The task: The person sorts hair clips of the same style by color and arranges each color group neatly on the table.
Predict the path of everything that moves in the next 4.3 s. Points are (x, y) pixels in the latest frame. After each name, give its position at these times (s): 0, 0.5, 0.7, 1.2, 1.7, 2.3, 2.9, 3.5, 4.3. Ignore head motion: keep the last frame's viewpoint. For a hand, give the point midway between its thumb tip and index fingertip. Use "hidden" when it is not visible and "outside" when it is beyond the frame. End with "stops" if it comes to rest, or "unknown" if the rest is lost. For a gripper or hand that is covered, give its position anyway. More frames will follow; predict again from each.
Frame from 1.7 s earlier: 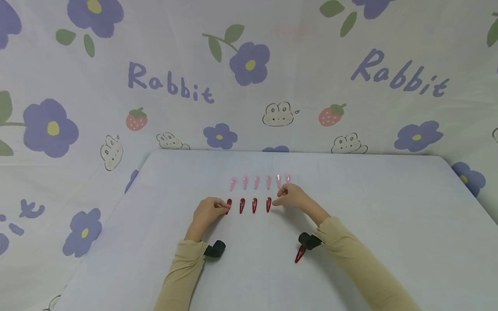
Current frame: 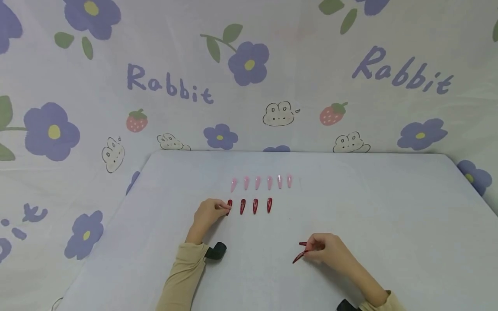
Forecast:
red snap hair clip: (301, 255) (307, 252) (305, 250) (298, 226) (284, 206) (282, 203) stops
right hand: (305, 244) (300, 238) (300, 236) (296, 217) (285, 199) (284, 197) (288, 192) (304, 223) (311, 241)

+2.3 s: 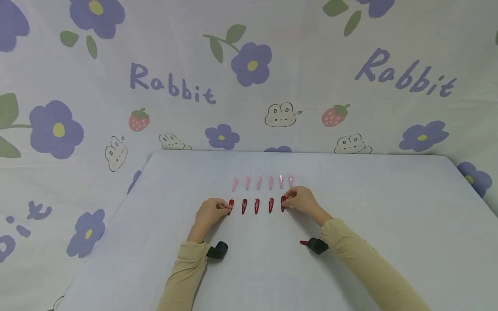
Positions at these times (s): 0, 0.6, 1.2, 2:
right hand: (285, 197) (289, 193) (304, 224) (311, 242)

